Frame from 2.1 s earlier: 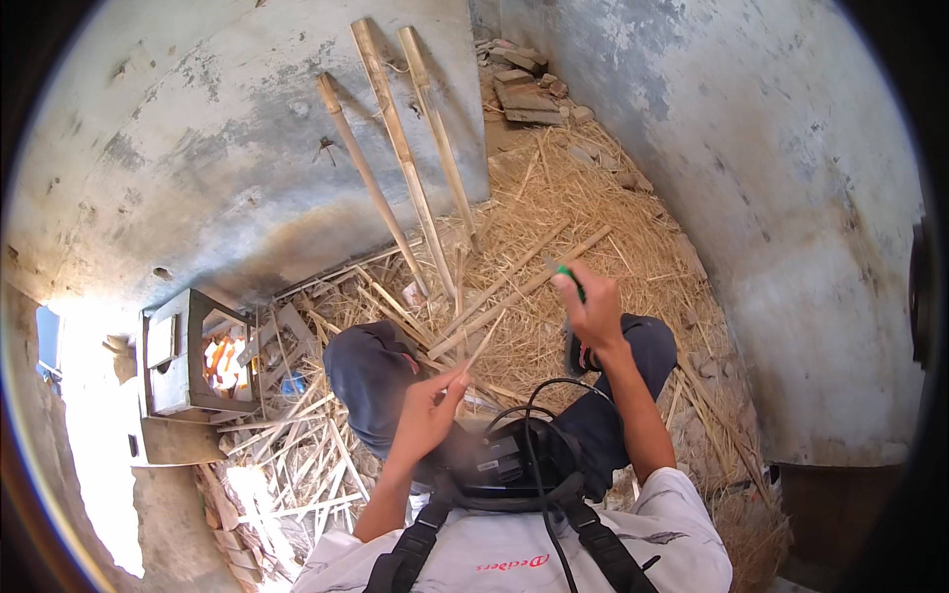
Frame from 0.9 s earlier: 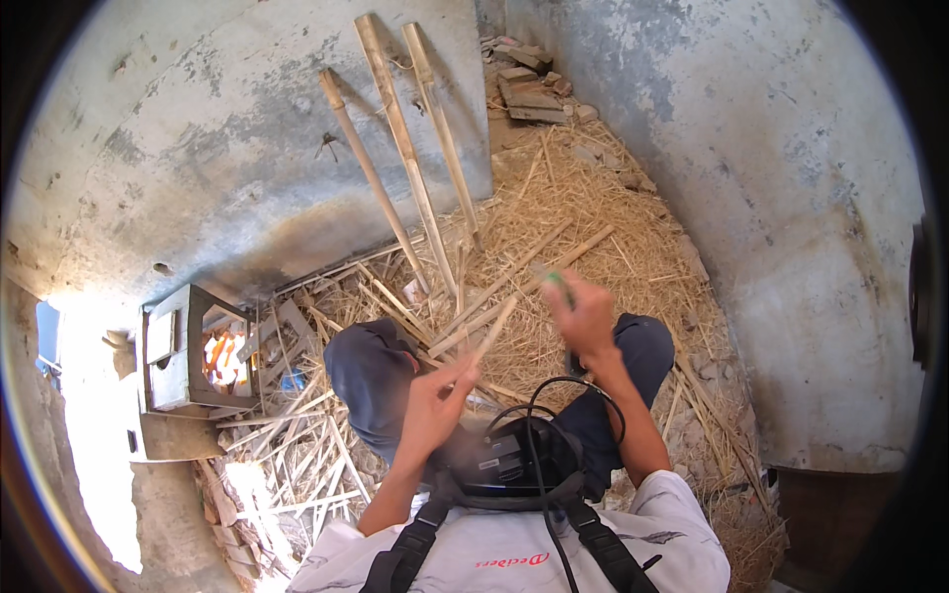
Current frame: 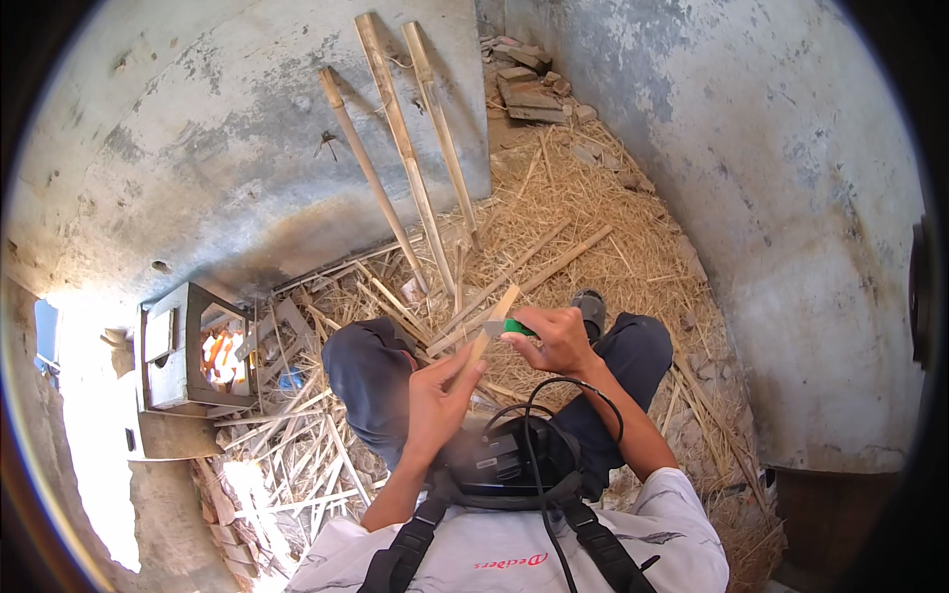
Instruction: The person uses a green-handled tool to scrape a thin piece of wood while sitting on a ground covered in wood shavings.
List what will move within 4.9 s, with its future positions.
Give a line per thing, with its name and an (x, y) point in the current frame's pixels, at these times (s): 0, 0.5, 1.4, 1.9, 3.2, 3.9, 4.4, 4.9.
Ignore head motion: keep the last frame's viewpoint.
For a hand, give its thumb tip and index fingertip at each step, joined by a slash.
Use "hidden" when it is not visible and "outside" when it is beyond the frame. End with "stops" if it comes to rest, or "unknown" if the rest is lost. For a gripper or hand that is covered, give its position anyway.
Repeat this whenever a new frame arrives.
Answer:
green-handled knife: (513, 328) (595, 255) (513, 330) (529, 311) (509, 328) (510, 339) (576, 264) (517, 331)
thin flat bamboo strip: (485, 338) (483, 361) (484, 346) (480, 350) (482, 337) (484, 340) (487, 360) (483, 349)
left hand: (481, 366)/(476, 341) (473, 388)/(470, 366) (481, 365)/(485, 347) (477, 372)/(479, 355) (477, 366)/(472, 345) (482, 371)/(473, 347) (481, 384)/(477, 364) (475, 369)/(485, 355)
right hand: (504, 339)/(514, 321) (570, 269)/(576, 270) (502, 343)/(515, 326) (524, 309)/(535, 300) (511, 326)/(522, 314) (498, 351)/(510, 333) (555, 276)/(564, 277) (506, 341)/(517, 326)

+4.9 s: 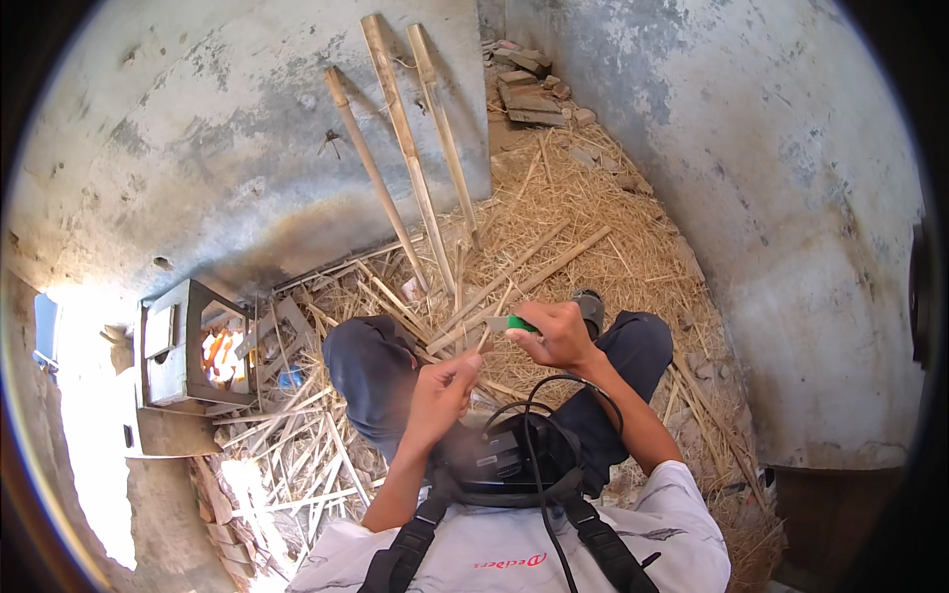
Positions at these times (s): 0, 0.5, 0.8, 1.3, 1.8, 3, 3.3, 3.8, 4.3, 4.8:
green-handled knife: (517, 323) (512, 316) (584, 250) (569, 272) (643, 251) (506, 319) (508, 318) (515, 312) (543, 294) (570, 278)
thin flat bamboo strip: (483, 341) (481, 334) (481, 354) (494, 352) (530, 322) (516, 254) (515, 261) (515, 265) (519, 323) (535, 286)
left hand: (475, 360)/(485, 348) (476, 358)/(476, 341) (471, 377)/(489, 378) (481, 365)/(503, 372) (454, 389)/(472, 392) (480, 353)/(479, 334) (478, 359)/(478, 342) (475, 366)/(478, 352) (449, 418)/(457, 408) (474, 374)/(491, 373)
right hand: (507, 333)/(517, 319) (507, 324)/(518, 310) (578, 255)/(572, 260) (543, 274)/(535, 278) (629, 233)/(614, 230) (497, 331)/(509, 316) (500, 329)/(513, 314) (507, 321)/(518, 311) (619, 237)/(614, 243) (545, 277)/(543, 281)

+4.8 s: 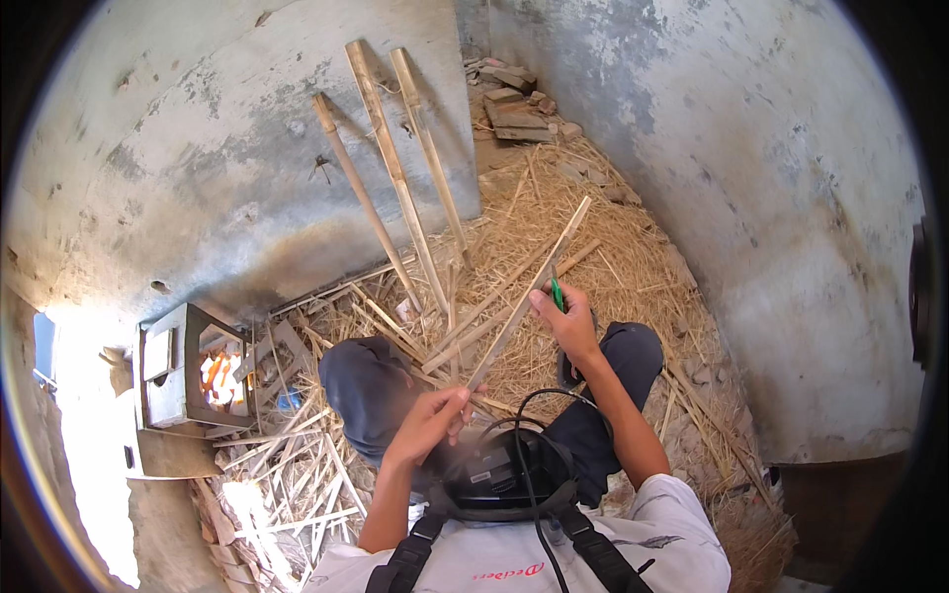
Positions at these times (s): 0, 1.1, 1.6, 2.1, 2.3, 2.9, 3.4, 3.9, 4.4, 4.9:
green-handled knife: (558, 294) (618, 423) (555, 341) (527, 350) (528, 343) (522, 351) (519, 345) (596, 281) (509, 349) (569, 293)
thin flat bamboo strip: (523, 304) (510, 278) (532, 280) (538, 289) (533, 289) (526, 288) (517, 292) (497, 317) (514, 292) (504, 330)
left hand: (467, 392)/(484, 390) (469, 353)/(484, 361) (483, 358)/(494, 379) (490, 374)/(486, 385) (485, 375)/(478, 385) (476, 377)/(475, 406) (479, 376)/(475, 395) (463, 400)/(456, 413) (484, 369)/(471, 382) (460, 406)/(453, 424)
right hand: (533, 294)/(531, 299) (620, 406)/(605, 401) (545, 348)/(550, 329) (515, 362)/(528, 343) (522, 350)/(533, 334) (513, 363)/(522, 342) (510, 358)/(522, 338) (579, 287)/(583, 278) (501, 360)/(509, 342) (558, 293)/(561, 290)

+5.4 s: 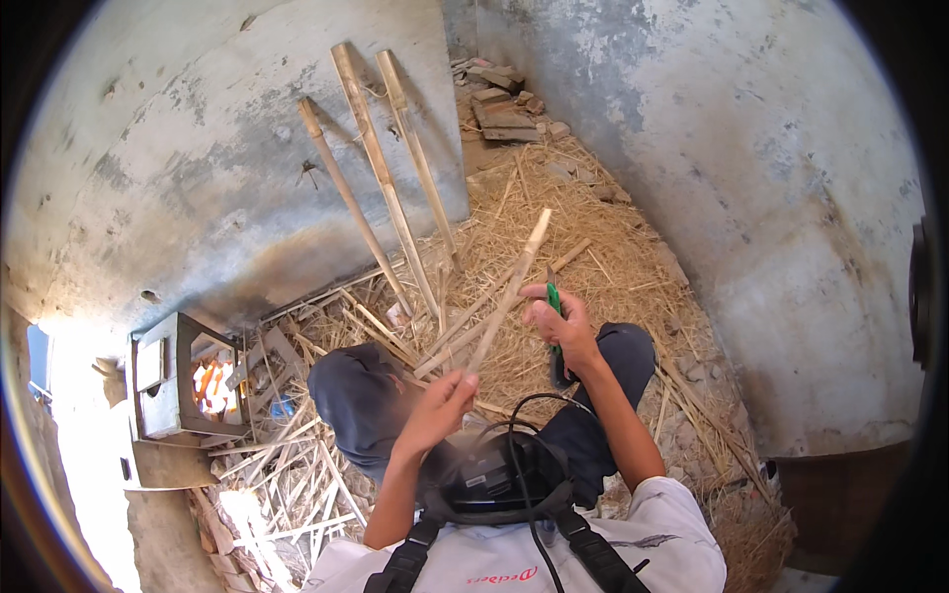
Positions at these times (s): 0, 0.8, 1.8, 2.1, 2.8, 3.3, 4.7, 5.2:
green-handled knife: (555, 301) (567, 296) (611, 284) (558, 306) (506, 340) (506, 337) (496, 350) (499, 344)
thin flat bamboo strip: (509, 296) (413, 318) (544, 307) (540, 272) (524, 258) (524, 260) (512, 271) (505, 284)
left hand: (472, 377)/(469, 398) (436, 312)/(432, 306) (480, 382)/(487, 378) (471, 364)/(484, 378) (474, 360)/(475, 357) (475, 363)/(483, 365) (465, 376)/(468, 397) (461, 389)/(460, 399)
right hand: (535, 301)/(525, 297) (543, 291)/(550, 271) (589, 272)/(594, 256) (547, 313)/(548, 290) (496, 353)/(505, 333) (499, 350)/(507, 329) (489, 363)/(497, 344) (491, 356)/(501, 339)

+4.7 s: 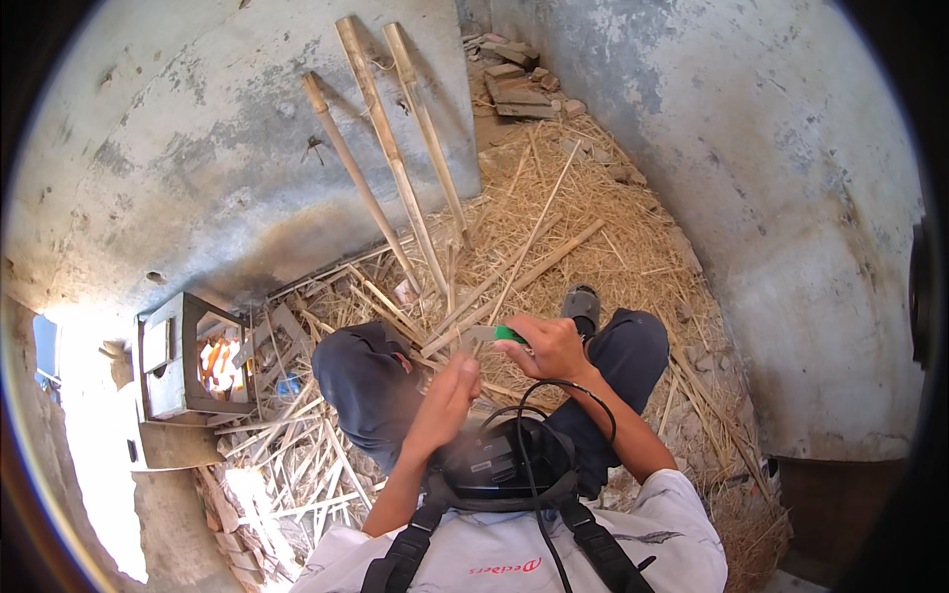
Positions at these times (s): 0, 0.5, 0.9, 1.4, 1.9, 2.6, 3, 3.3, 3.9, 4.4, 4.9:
green-handled knife: (504, 334) (508, 328) (597, 254) (557, 291) (532, 318) (514, 329) (518, 326) (573, 280) (586, 284) (598, 288) (528, 324)
thin flat bamboo strip: (523, 252) (516, 266) (500, 300) (536, 290) (529, 269) (531, 262) (527, 271) (526, 309) (518, 318) (541, 316) (530, 282)
left hand: (471, 361)/(474, 382) (467, 374)/(465, 383) (443, 401)/(447, 421) (475, 373)/(480, 391) (490, 354)/(485, 349) (484, 349)/(491, 343) (477, 353)/(490, 357) (469, 382)/(485, 387) (445, 391)/(471, 410) (498, 366)/(513, 365) (494, 348)/(500, 340)
right hand: (496, 347)/(505, 328) (499, 341)/(509, 323) (587, 260)/(584, 263) (525, 299)/(522, 293) (522, 326)/(527, 310) (505, 341)/(515, 321) (509, 333)/(520, 315) (562, 280)/(566, 274) (574, 273)/(557, 275) (575, 278)/(564, 282) (519, 332)/(527, 318)

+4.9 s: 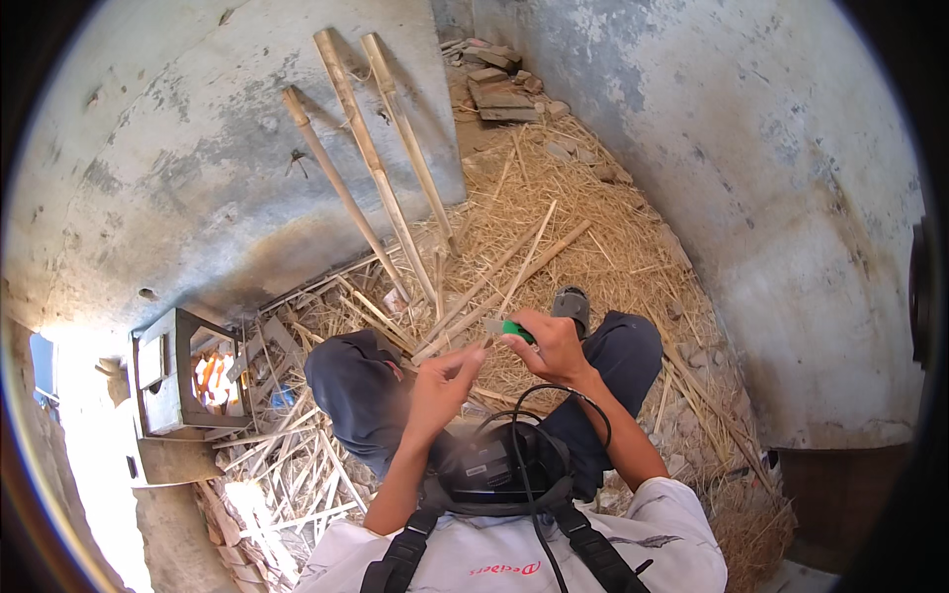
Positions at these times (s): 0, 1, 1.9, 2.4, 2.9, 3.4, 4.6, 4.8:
green-handled knife: (513, 329) (518, 312) (506, 335) (534, 320) (544, 309) (561, 302) (504, 330) (505, 327)
thin flat bamboo strip: (513, 288) (494, 303) (364, 360) (400, 229) (441, 233) (541, 263) (526, 259) (526, 260)
left hand: (480, 355)/(486, 346) (463, 376)/(460, 360) (416, 359)/(422, 344) (452, 327)/(444, 301) (470, 311)/(480, 311) (489, 339)/(488, 342) (476, 340)/(476, 356) (474, 342)/(474, 363)
right hand: (504, 338)/(512, 323) (508, 321)/(517, 308) (496, 348)/(499, 332) (512, 326)/(508, 325) (520, 312)/(509, 303) (523, 311)/(525, 284) (496, 338)/(506, 322) (498, 336)/(508, 319)

